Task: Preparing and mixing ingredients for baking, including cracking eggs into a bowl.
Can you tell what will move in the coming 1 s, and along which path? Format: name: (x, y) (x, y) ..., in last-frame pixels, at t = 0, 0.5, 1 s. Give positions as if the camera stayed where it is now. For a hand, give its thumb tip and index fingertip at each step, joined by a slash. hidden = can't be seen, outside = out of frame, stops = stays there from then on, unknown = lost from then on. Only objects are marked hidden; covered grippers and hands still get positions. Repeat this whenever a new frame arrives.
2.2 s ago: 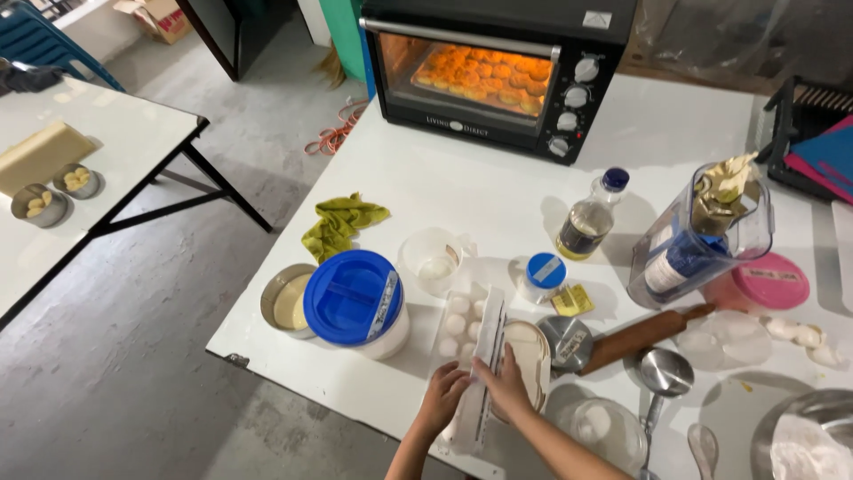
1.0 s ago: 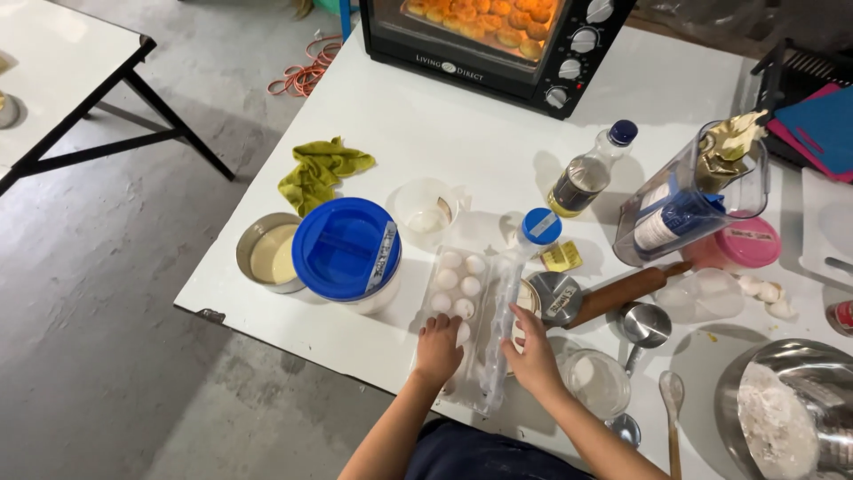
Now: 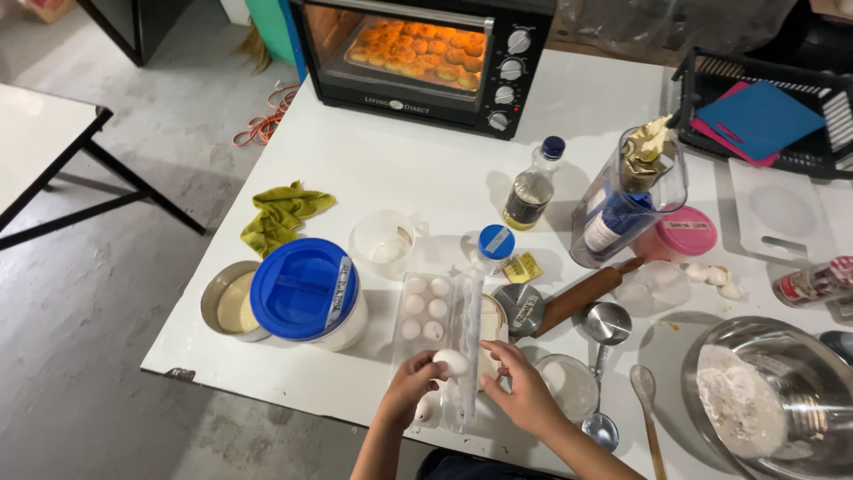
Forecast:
white egg: (450, 363) (633, 457) outside
left hand: (439, 363)/(446, 357) (518, 410)/(512, 393) outside/(672, 472)
right hand: (482, 381)/(480, 343) (521, 424)/(528, 385) outside/(804, 468)

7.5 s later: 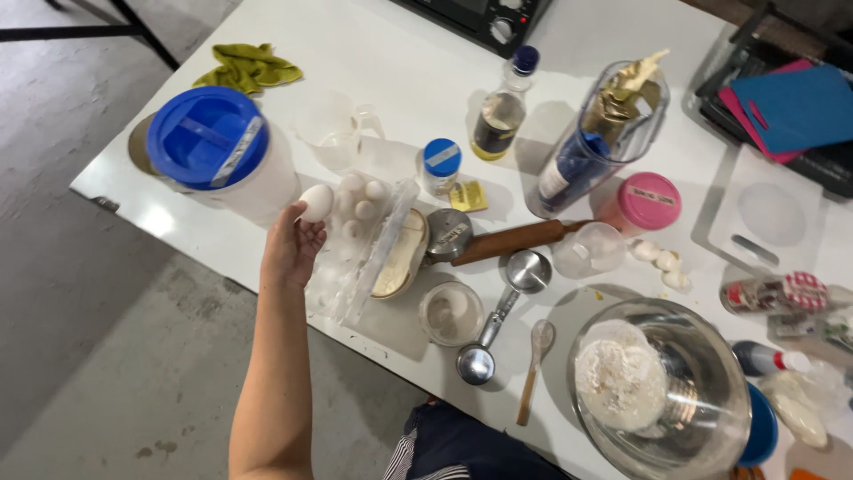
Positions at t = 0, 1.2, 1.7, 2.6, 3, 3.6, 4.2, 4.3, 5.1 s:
white egg: hidden outside outside (702, 455) hidden hidden outside outside outside
white egg: (316, 203) outside (704, 455) (700, 442) stops
dark blue plastic bowl: (760, 427) (760, 427) (760, 427) (760, 427) (760, 427) (760, 427) (750, 400) (742, 401) outside
left hand: (298, 208)/(310, 208) outside/(732, 477) (679, 456)/(655, 429) (668, 478)/(644, 432) outside/(744, 469) (710, 474)/(731, 460) outside outside outside
right hand: (822, 410)/(835, 405) outside outside/(752, 477) outside outside outside (738, 424)/(722, 441) (736, 420)/(723, 433) outside

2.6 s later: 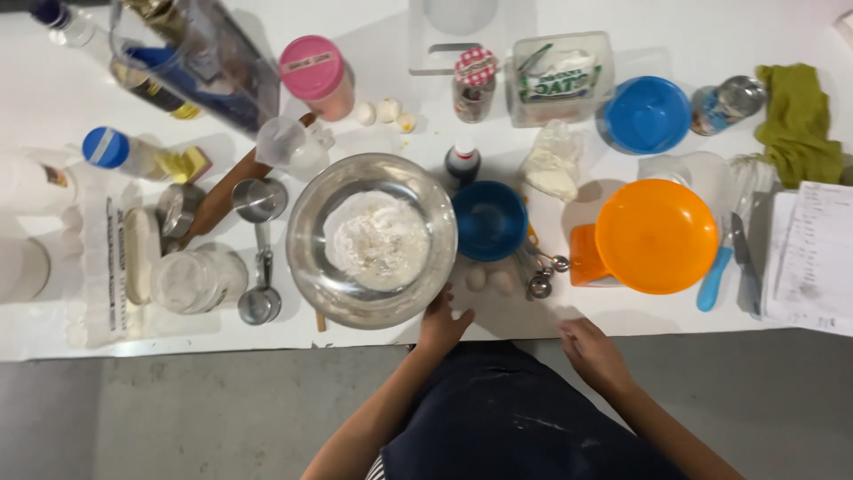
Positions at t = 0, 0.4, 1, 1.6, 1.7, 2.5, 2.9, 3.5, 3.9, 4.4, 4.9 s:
white egg: (503, 280) hidden hidden (480, 334) (471, 343) (478, 340) (501, 332) (598, 330) (645, 277) (668, 237) (662, 211)
dark blue plastic bowl: (488, 221) (488, 221) (488, 221) (489, 217) (487, 221) (665, 232) (662, 242) stops
knife with pale blue handle: (746, 267) (746, 267) (737, 274) (748, 294) (748, 294) (748, 294) (750, 283) (732, 317) outside outside outside
left hand: (475, 315)/(452, 286) (501, 313)/(503, 279) (493, 295)/(505, 275) (487, 352)/(482, 319) (479, 359)/(470, 325) (488, 366)/(478, 333) (505, 347)/(499, 325) (613, 351)/(616, 322) (671, 307)/(661, 287) (689, 261)/(676, 255) (696, 234)/(671, 225)
right hand: (563, 339)/(562, 325) (718, 300)/(726, 290) (721, 310)/(738, 299) (506, 240)/(506, 260) (506, 237)/(504, 253) (672, 270)/(655, 286) (718, 308)/(733, 304) (698, 338)/(697, 335) (771, 385)/(754, 368) (813, 376)/(802, 358) (784, 333)/(769, 330)

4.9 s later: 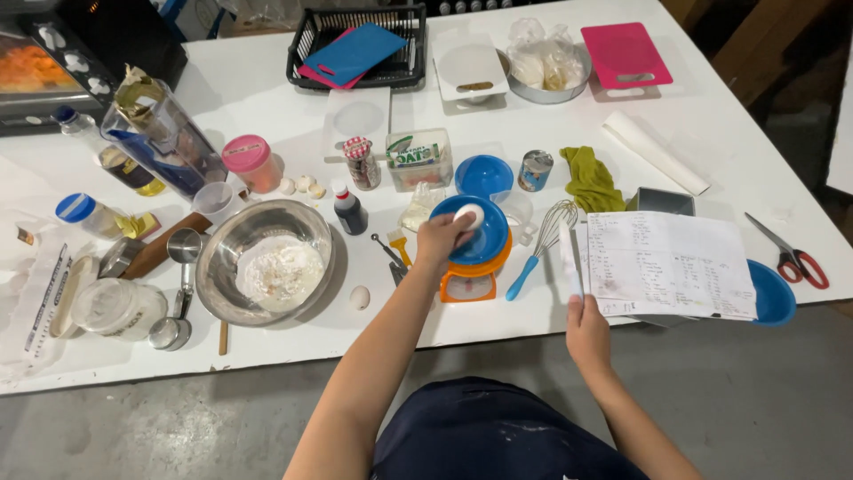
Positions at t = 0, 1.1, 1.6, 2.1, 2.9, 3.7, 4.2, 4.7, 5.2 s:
white egg: (468, 217) (474, 224) (476, 227) (478, 227) (489, 178) (475, 214) (434, 215) (391, 232) (357, 245)
left hand: (471, 215)/(468, 221) (476, 232)/(472, 216) (478, 238)/(473, 219) (475, 242)/(474, 221) (481, 197)/(480, 168) (473, 236)/(463, 209) (440, 230)/(426, 204) (378, 263)/(365, 252) (371, 269)/(365, 249)
right hand: (572, 299)/(573, 307) (481, 238)/(478, 211) (484, 242)/(473, 219) (494, 239)/(476, 219) (507, 190)/(504, 158) (487, 214)/(489, 197) (503, 227)/(504, 200) (550, 307)/(551, 296) (529, 336)/(527, 329)

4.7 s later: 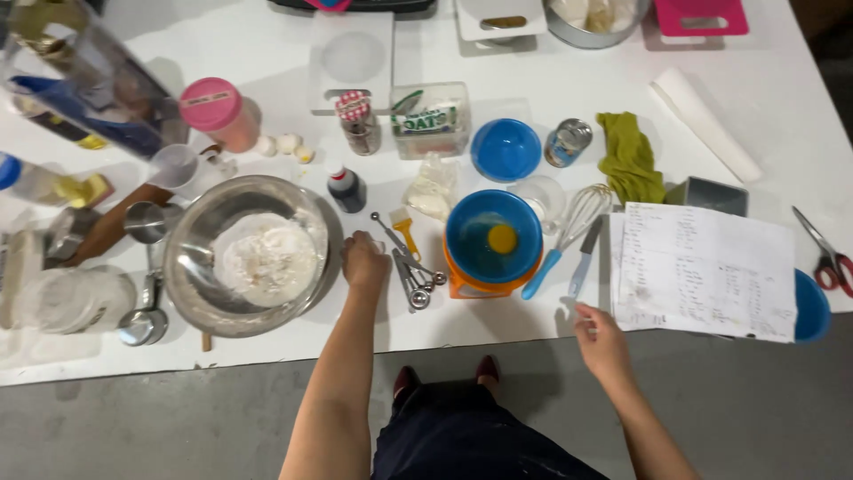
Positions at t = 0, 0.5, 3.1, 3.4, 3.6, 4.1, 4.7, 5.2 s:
white egg: (404, 232) (360, 236) hidden hidden hidden hidden hidden hidden
right hand: (578, 320)/(579, 306) (548, 346)/(547, 336) (42, 347)/(55, 347) outside outside outside/(5, 265) (23, 224)/(33, 220) outside

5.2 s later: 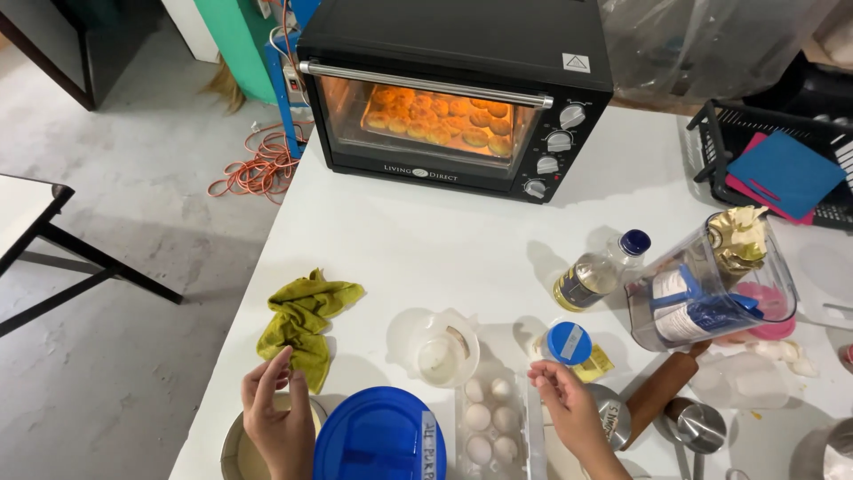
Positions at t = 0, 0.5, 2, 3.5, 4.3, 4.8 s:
left hand: (299, 371)/(286, 350) (324, 367)/(321, 342) (325, 376)/(325, 355) (379, 361)/(380, 344) outside outside
right hand: (539, 380)/(534, 368) (552, 427)/(549, 414) (538, 436)/(539, 426) outside outside outside

